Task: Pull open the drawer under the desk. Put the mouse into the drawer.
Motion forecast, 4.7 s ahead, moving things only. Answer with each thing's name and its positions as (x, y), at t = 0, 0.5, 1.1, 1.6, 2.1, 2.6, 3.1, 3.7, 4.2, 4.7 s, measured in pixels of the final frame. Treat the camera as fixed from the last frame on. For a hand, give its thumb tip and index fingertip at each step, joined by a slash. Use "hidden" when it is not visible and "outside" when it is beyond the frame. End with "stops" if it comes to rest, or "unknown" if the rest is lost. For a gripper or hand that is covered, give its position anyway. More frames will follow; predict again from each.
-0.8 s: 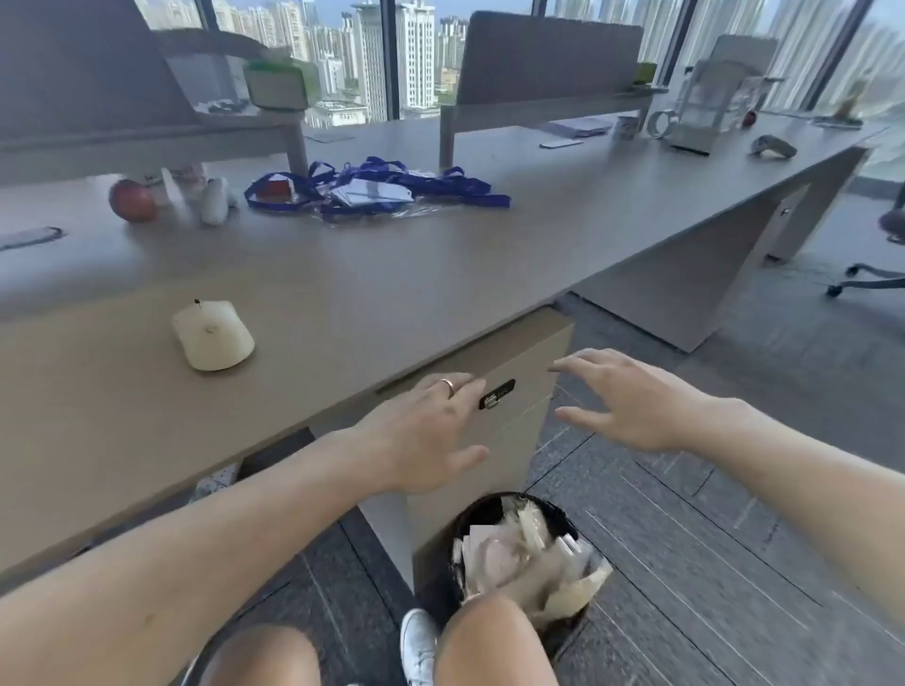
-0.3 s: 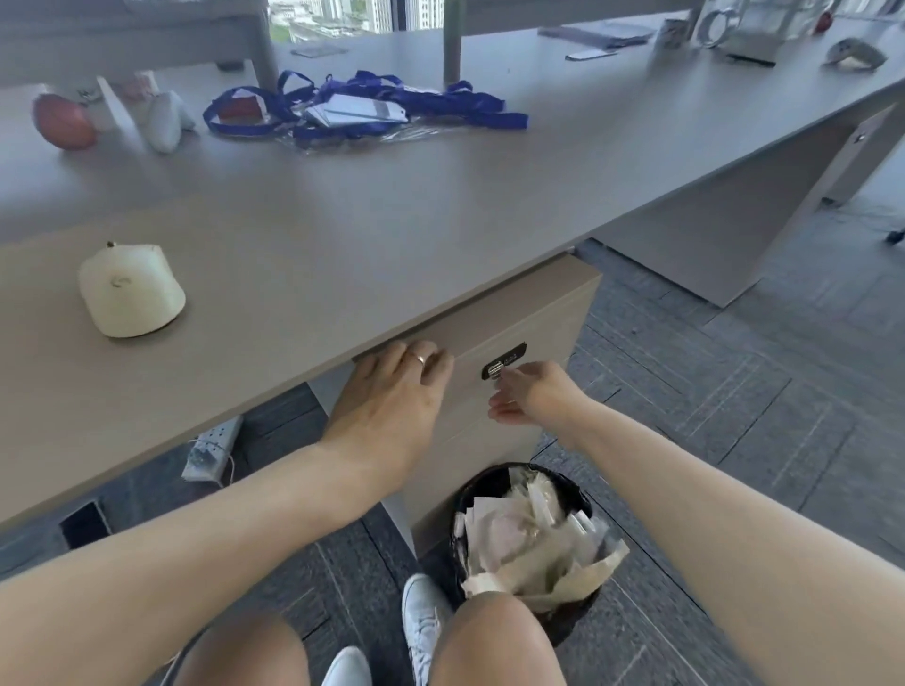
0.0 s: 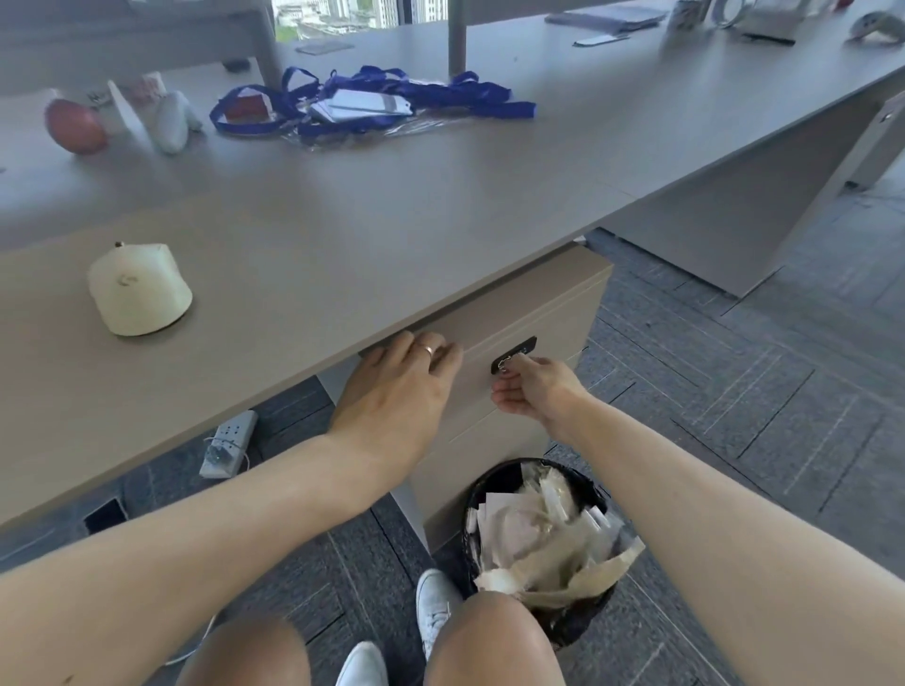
cream computer mouse: (140, 289) (140, 289) (140, 289) (140, 289) (140, 289) (140, 289) (140, 289) (135, 278) (470, 245) (583, 364)
beige wooden drawer with black lock: (506, 361) (551, 411) (603, 460) (603, 454) (585, 449) stops
left hand: (403, 403)/(457, 332) (403, 400)/(455, 336) (453, 414)/(461, 343) (455, 419)/(459, 346) (471, 434)/(469, 337) outside outside outside (257, 371)/(272, 285) (526, 446)/(518, 348)
right hand: (509, 367)/(500, 378) (567, 422)/(557, 436) (649, 493)/(632, 510) (649, 493)/(630, 507) (686, 474)/(697, 496) (307, 348)/(343, 320) outside/(43, 226) (102, 284)/(99, 247) (468, 258)/(453, 225) (570, 364)/(557, 322)

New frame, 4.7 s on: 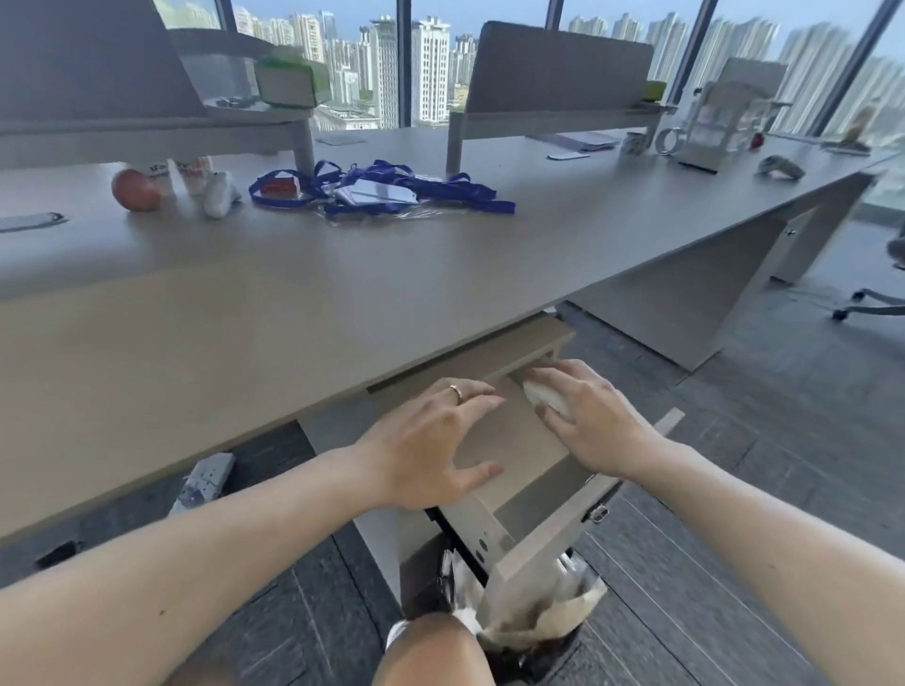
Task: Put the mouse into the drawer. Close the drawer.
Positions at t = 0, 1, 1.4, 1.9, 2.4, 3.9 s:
cream computer mouse: (547, 397) (502, 461) (495, 459) (494, 466) (494, 466) hidden
beige wooden drawer with black lock: (584, 512) (584, 512) (584, 512) (585, 508) (556, 480) (483, 407)
left hand: (504, 461)/(500, 388) (475, 449)/(461, 376) (469, 451)/(458, 378) (480, 454)/(462, 376) (489, 447)/(464, 378) (413, 432)/(459, 374)
right hand: (539, 404)/(530, 372) (494, 477)/(489, 433) (479, 469)/(488, 419) (619, 447)/(668, 414) (586, 425)/(581, 434) (504, 387)/(510, 378)

